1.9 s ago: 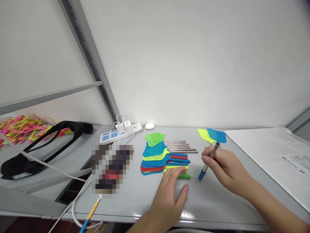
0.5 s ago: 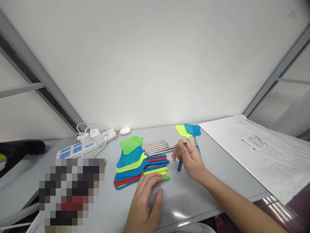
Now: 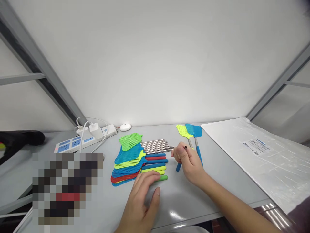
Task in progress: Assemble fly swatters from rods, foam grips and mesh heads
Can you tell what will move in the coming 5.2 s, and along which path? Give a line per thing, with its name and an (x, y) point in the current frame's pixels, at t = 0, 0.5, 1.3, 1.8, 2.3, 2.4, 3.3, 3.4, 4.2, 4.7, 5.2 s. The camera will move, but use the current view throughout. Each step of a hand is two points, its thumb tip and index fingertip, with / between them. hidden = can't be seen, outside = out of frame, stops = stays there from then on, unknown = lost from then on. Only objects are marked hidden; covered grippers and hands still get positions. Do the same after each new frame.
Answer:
metal rod with blue foam grip: (182, 160) (181, 161) (172, 164) (167, 172) (175, 186) (173, 187) (172, 167) (173, 168) (175, 165) (176, 163) (175, 162)
blue mesh swatter head: (128, 154) (129, 154) (137, 162) (140, 178) (146, 176) (147, 175) (133, 170) (138, 175) (130, 171) stops
left hand: (158, 189)/(161, 178) (140, 172)/(141, 160) (141, 182)/(146, 173) (129, 191)/(137, 191) (111, 186)/(121, 167) (120, 175)/(136, 166) (129, 176)/(132, 173) (134, 179)/(135, 174) (128, 176)/(129, 171) (130, 174)/(131, 170) (130, 173)/(131, 171)
right hand: (179, 146)/(180, 158) (180, 150)/(180, 161) (163, 165)/(164, 167) (160, 175)/(157, 166) (168, 175)/(158, 173) (168, 175)/(158, 172) (160, 169)/(157, 165) (161, 170)/(158, 167) (162, 165)/(161, 163) (167, 162)/(162, 161) (163, 166)/(163, 163)

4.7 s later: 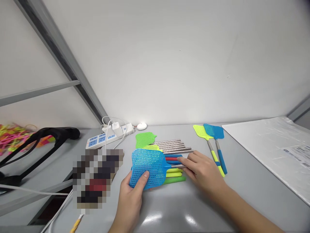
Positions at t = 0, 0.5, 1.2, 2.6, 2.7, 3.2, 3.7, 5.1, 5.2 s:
metal rod with blue foam grip: (195, 166) (194, 164) (197, 163) (194, 167) (186, 166) (188, 174) (192, 194) (182, 193) (182, 195)
blue mesh swatter head: (149, 168) (149, 168) (149, 168) (150, 170) (143, 166) (133, 144) (129, 172) (75, 204) (69, 213)
left hand: (147, 171)/(148, 168) (148, 170)/(149, 168) (148, 172)/(148, 168) (150, 173)/(152, 166) (142, 168)/(142, 159) (148, 154)/(158, 160) (151, 183)/(160, 176) (135, 200)/(143, 189) (149, 201)/(156, 191)
right hand: (184, 163)/(179, 162) (181, 167)/(180, 163) (183, 165)/(181, 162) (180, 171)/(180, 167) (185, 170)/(185, 165) (195, 182)/(191, 175) (200, 191)/(204, 211) (221, 194)/(216, 186) (221, 197)/(216, 188)

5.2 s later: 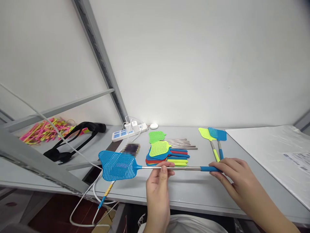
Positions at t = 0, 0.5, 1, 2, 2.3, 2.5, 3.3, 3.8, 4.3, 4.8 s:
metal rod with blue foam grip: (185, 168) (194, 173) (194, 171) (205, 161) (201, 169) (197, 167) (194, 157) (193, 155) (164, 150) (173, 151)
blue mesh swatter head: (118, 166) (123, 184) (122, 170) (128, 155) (129, 164) (129, 152) (98, 144) (93, 138) (79, 133) (92, 138)
left hand: (163, 166)/(167, 165) (183, 172)/(186, 171) (173, 170)/(177, 170) (165, 155)/(169, 155) (186, 165)/(191, 163) (181, 161)/(187, 163) (139, 146)/(144, 147) (125, 143)/(130, 142) (131, 142)/(141, 138) (145, 144)/(152, 145)
right hand: (213, 172)/(210, 167) (198, 172)/(197, 181) (195, 173)/(198, 181) (227, 159)/(218, 159) (207, 162)/(200, 171) (206, 162)/(199, 169) (240, 156)/(233, 161) (254, 158)/(250, 162) (226, 156)/(221, 161) (234, 155)/(229, 159)

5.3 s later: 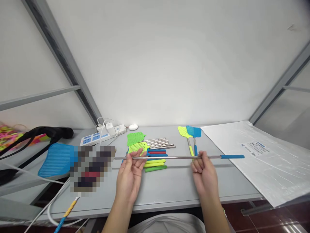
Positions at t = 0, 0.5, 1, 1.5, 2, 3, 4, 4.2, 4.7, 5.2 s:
metal rod with blue foam grip: (162, 157) (183, 158) (192, 158) (184, 165) (166, 167) (164, 167) (156, 172) (156, 172) (152, 178) (154, 175)
blue mesh swatter head: (59, 161) (82, 162) (84, 171) (86, 189) (57, 187) (96, 174) (89, 169) (88, 166) (91, 154) (109, 144)
left hand: (131, 154)/(138, 154) (133, 154)/(141, 154) (111, 161)/(118, 159) (111, 171)/(124, 167) (83, 175)/(96, 170) (118, 166)/(131, 160) (103, 166)/(117, 154) (104, 164)/(119, 152) (105, 155)/(120, 146) (124, 149)/(138, 144)
right hand: (204, 152)/(199, 154) (208, 154)/(203, 157) (215, 151)/(211, 156) (193, 156)/(188, 161) (219, 154)/(206, 153) (187, 161)/(179, 163) (177, 170)/(175, 173) (177, 169)/(174, 175) (165, 183)/(164, 194) (161, 180)/(161, 192)

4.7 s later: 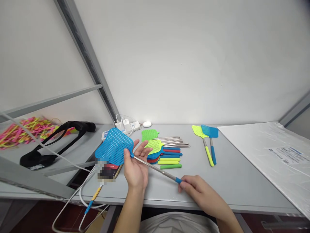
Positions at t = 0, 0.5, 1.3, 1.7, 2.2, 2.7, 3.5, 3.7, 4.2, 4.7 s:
metal rod with blue foam grip: (169, 175) (170, 172) (183, 167) (215, 149) (202, 146) (203, 148) (197, 148) (199, 148) stops
blue mesh swatter head: (114, 147) (130, 138) (156, 133) (199, 115) (185, 118) (187, 117) (191, 125) (191, 126) stops
left hand: (125, 149)/(137, 141) (142, 144)/(154, 140) (165, 142)/(179, 141) (182, 143)/(190, 147) unknown
right hand: (181, 182)/(180, 192) (177, 177)/(178, 190) (184, 171)/(182, 181) (214, 158)/(213, 150) (203, 153)/(203, 146) (219, 153)/(218, 152) (212, 159)/(211, 151) (213, 159)/(211, 152) (212, 157)/(210, 154) (213, 157)/(214, 153)

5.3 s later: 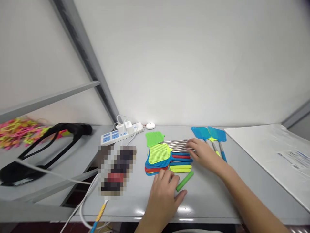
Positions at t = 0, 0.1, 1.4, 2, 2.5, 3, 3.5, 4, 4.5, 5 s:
green foam grip: (185, 181) (185, 182) (173, 183) (175, 180) (179, 184) (182, 194) (179, 196) (177, 197) (177, 194) (183, 194)
bare metal telescopic rod: hidden (177, 142) (194, 164) (184, 165) (188, 176) (183, 172) (177, 175) (176, 179) (177, 177) (194, 179)
left hand: (182, 190)/(180, 184) (181, 191)/(179, 187) (181, 191)/(180, 189) (178, 186)/(180, 184) (179, 186)/(180, 187) (165, 180)/(171, 174) (161, 181)/(164, 166) (161, 182)/(166, 177) (160, 182)/(164, 171) (166, 182)/(172, 182)
right hand: (189, 149)/(185, 150) (179, 140)/(177, 142) (175, 166)/(175, 172) (169, 178)/(165, 177) (171, 160)/(170, 176) (175, 158)/(172, 173) (167, 168)/(166, 181) (164, 171)/(168, 185) (165, 166)/(168, 180) (186, 160)/(184, 176)

